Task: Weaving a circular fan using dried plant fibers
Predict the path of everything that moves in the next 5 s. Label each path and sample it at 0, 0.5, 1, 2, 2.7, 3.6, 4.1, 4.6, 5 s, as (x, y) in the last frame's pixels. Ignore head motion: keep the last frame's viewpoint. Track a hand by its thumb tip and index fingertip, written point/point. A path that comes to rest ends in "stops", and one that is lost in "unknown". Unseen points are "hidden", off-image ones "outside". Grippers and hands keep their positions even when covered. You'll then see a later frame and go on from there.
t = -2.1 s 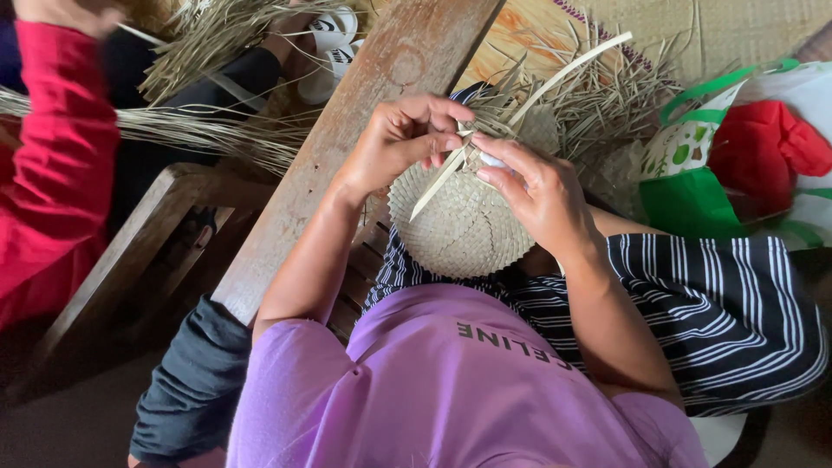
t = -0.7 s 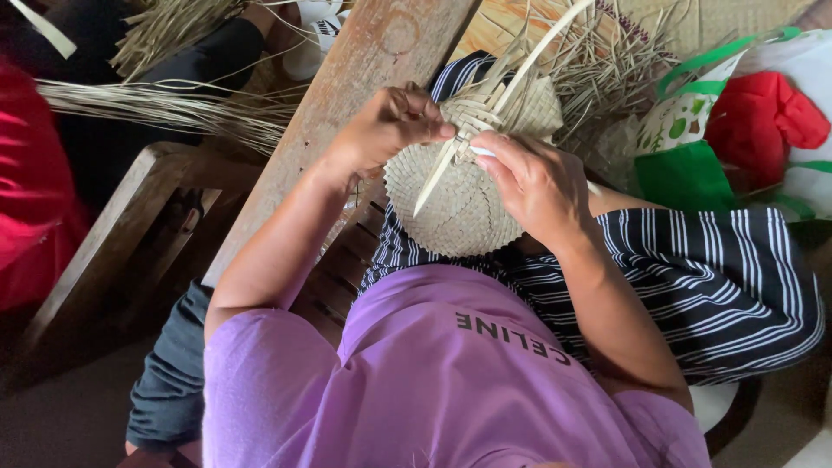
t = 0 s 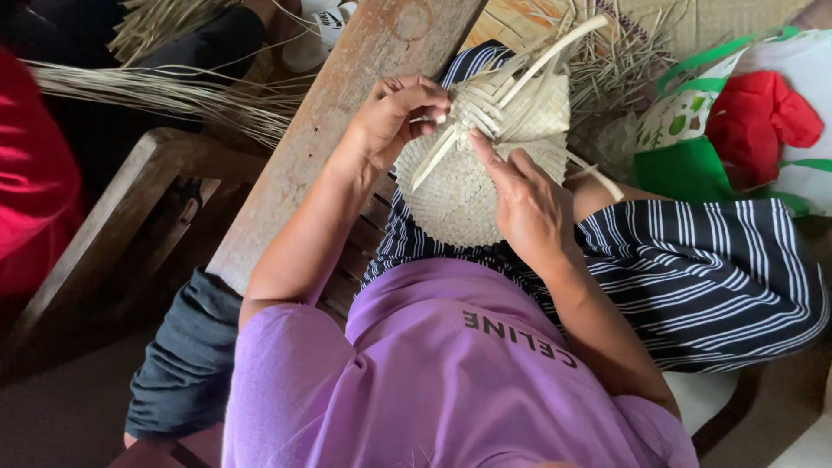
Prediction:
unfinished woven fiber piece with loose strips: (510, 107) (500, 90) (507, 85) (558, 150) (529, 153) (513, 49) (510, 41) stops
small white-handled metal tool: hidden hidden hidden hidden outside (526, 82) (550, 58) hidden hidden
left hand: (445, 98)/(445, 100) (444, 82)/(423, 69) (478, 108)/(463, 58) (492, 166)/(478, 89) (486, 75)/(483, 80) (483, 23)/(461, 60) (484, 41)/(478, 52) (467, 27)/(467, 53) (476, 48)/(467, 77)
right hand: (512, 180)/(478, 133) (508, 179)/(482, 134) (503, 182)/(494, 148) (584, 143)/(584, 144) (676, 0)/(667, 41) (491, 83)/(513, 91) (539, 69)/(547, 1) (526, 98)/(499, 56) (531, 108)/(501, 62)

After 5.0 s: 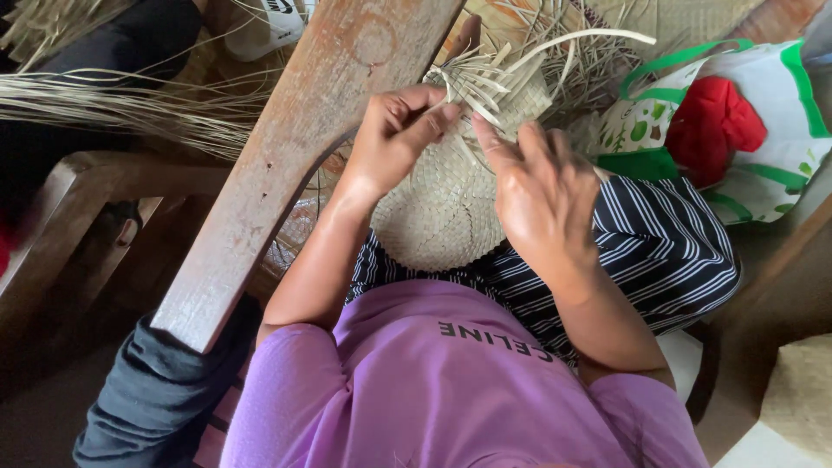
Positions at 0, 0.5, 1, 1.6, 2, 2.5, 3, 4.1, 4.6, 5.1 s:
unfinished woven fiber piece with loose strips: (499, 96) (497, 109) (492, 108) (497, 111) (493, 121) (497, 122) (493, 133) (483, 135) (482, 135) (475, 141)
small white-handled metal tool: hidden hidden hidden hidden hidden (480, 159) (469, 161) (457, 171) (457, 172) (438, 182)
left hand: (456, 107)/(446, 137) (451, 124)/(456, 130) (449, 119)/(445, 131) (445, 150)/(440, 145) (431, 142)/(455, 145) (447, 154)/(467, 155) (418, 165)/(439, 146) (427, 156)/(428, 148) (425, 156)/(423, 151) (428, 164)/(401, 173)
right hand: (513, 163)/(482, 114) (499, 165)/(470, 139) (483, 155)/(461, 133) (489, 171)/(463, 145) (498, 170)/(463, 157) (479, 168)/(476, 140) (473, 174)/(479, 166) (461, 184)/(467, 177) (462, 184)/(468, 181) (451, 189)/(448, 188)

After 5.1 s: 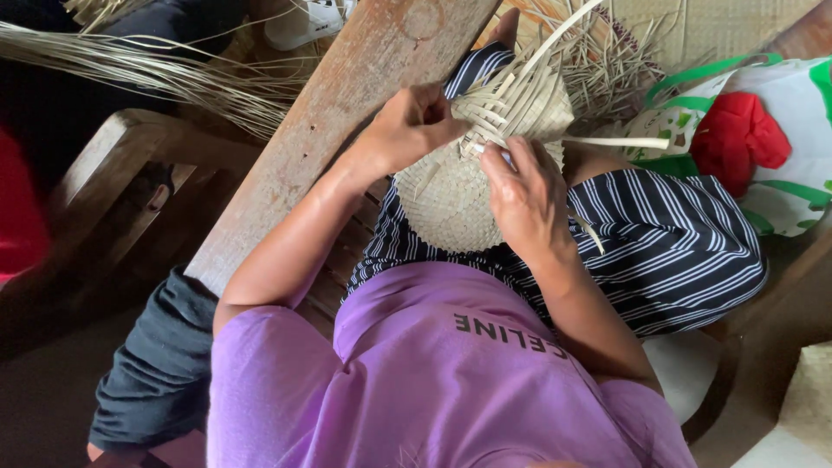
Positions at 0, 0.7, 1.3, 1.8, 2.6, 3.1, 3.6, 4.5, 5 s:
unfinished woven fiber piece with loose strips: (517, 107) (539, 107) (533, 106) (540, 111) (521, 115) (534, 117) (549, 106) (534, 103) (541, 102)
small white-handled metal tool: (477, 148) (516, 159) (561, 183) (612, 210) (475, 169) (492, 181) hidden hidden hidden
left hand: (471, 127)/(444, 133) (487, 129)/(495, 73) (472, 111)/(483, 107) (484, 103)/(498, 103) (483, 106)/(491, 105) (491, 127)/(503, 84) (497, 96)/(508, 86) (488, 123)/(498, 92) (499, 127)/(507, 101)
right hand: (488, 157)/(486, 153) (529, 160)/(514, 136) (522, 168)/(500, 132) (576, 172)/(584, 172) (488, 138)/(490, 136) (509, 159)/(507, 161) (552, 173)/(519, 135) (533, 169)/(509, 122) (538, 153)/(513, 124)

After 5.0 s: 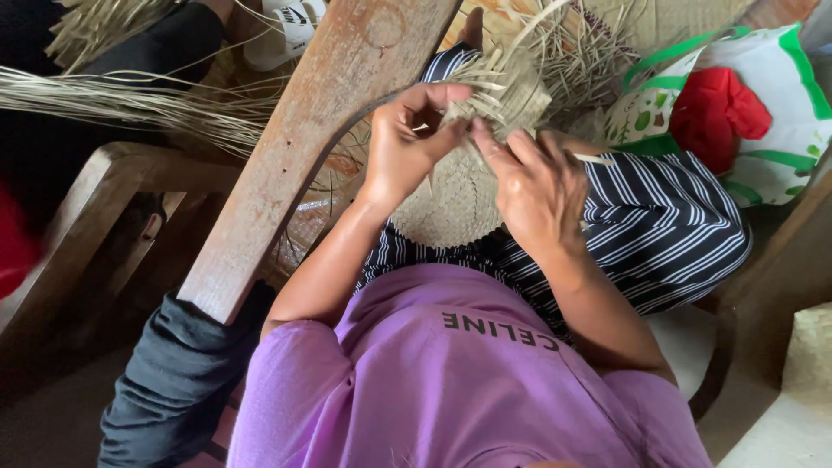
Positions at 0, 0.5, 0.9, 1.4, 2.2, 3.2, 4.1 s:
unfinished woven fiber piece with loose strips: (501, 95) (503, 95) (497, 105) (493, 103) (498, 102) (493, 106) (488, 108)
left hand: (463, 124)/(468, 97) (456, 114)/(463, 88) (456, 134)/(454, 91) (443, 115)/(449, 90) (444, 129)/(457, 103) (445, 128)/(453, 109) (437, 149)/(453, 105)
right hand: (505, 145)/(476, 119) (494, 137)/(476, 113) (487, 143)/(472, 117) (495, 161)/(466, 119) (483, 150)/(467, 125) (490, 152)/(466, 130) (482, 163)/(484, 156)

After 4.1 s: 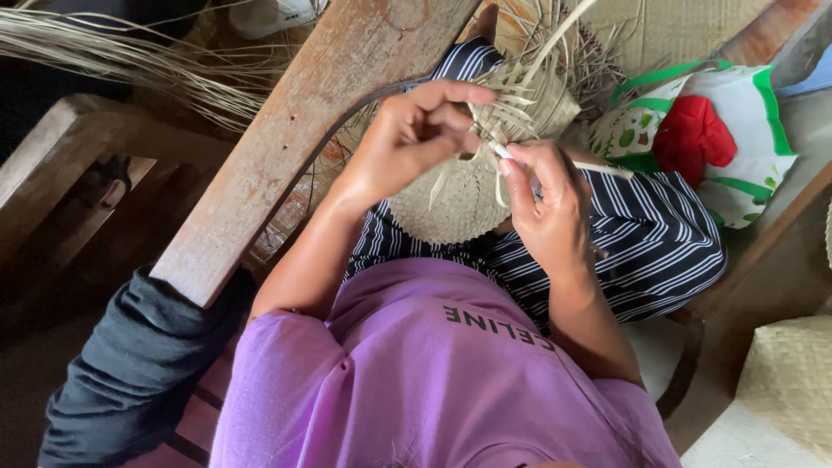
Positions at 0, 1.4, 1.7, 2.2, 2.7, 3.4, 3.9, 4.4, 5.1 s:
unfinished woven fiber piece with loose strips: (523, 107) (506, 106) (511, 109) (506, 112) (531, 115) (533, 108) (516, 106) (492, 82) (516, 78)
small white-handled metal tool: (498, 148) (486, 150) (472, 150) (472, 154) (502, 159) (501, 150) hidden hidden (491, 138)
left hand: (464, 143)/(489, 100) (465, 142)/(462, 131) (453, 101)/(442, 136) (469, 143)/(448, 143) (478, 146)/(474, 116) (481, 137)/(498, 118) (459, 118)/(470, 110) (424, 77)/(443, 60) (476, 138)/(485, 61)
right hand: (509, 163)/(511, 156) (492, 161)/(497, 154) (486, 158)/(480, 155) (481, 163)/(479, 160) (509, 167)/(505, 161) (516, 159)/(504, 135) (503, 175)/(481, 131) (529, 182)/(510, 155) (494, 115)/(486, 106)

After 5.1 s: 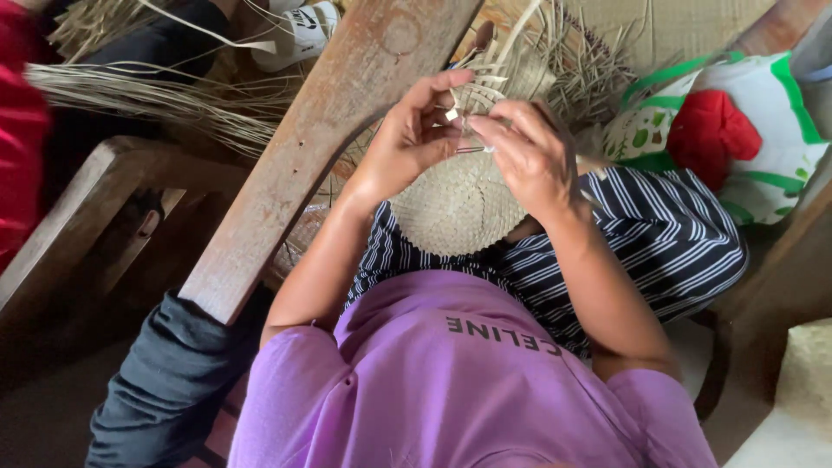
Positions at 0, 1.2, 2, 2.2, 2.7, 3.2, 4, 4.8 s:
unfinished woven fiber piece with loose strips: (501, 91) (498, 85) (511, 81) (524, 92) (592, 84) (646, 2) (792, 67) (691, 123)
small white-handled metal tool: (484, 148) (466, 158) (537, 130) (557, 145) (590, 217) (585, 146) hidden (831, 179)
left hand: (467, 150)/(468, 78) (456, 92)/(424, 69) (467, 87)/(456, 67) (519, 125)/(506, 112) (535, 38)/(529, 72) outside (728, 55)/(733, 48) (654, 105)/(630, 122)
right hand: (485, 126)/(476, 119) (471, 135)/(474, 135) (486, 128)/(500, 136) (496, 137)/(505, 143) (538, 205)/(559, 181) (557, 146)/(558, 153) outside (830, 208)/(826, 205)

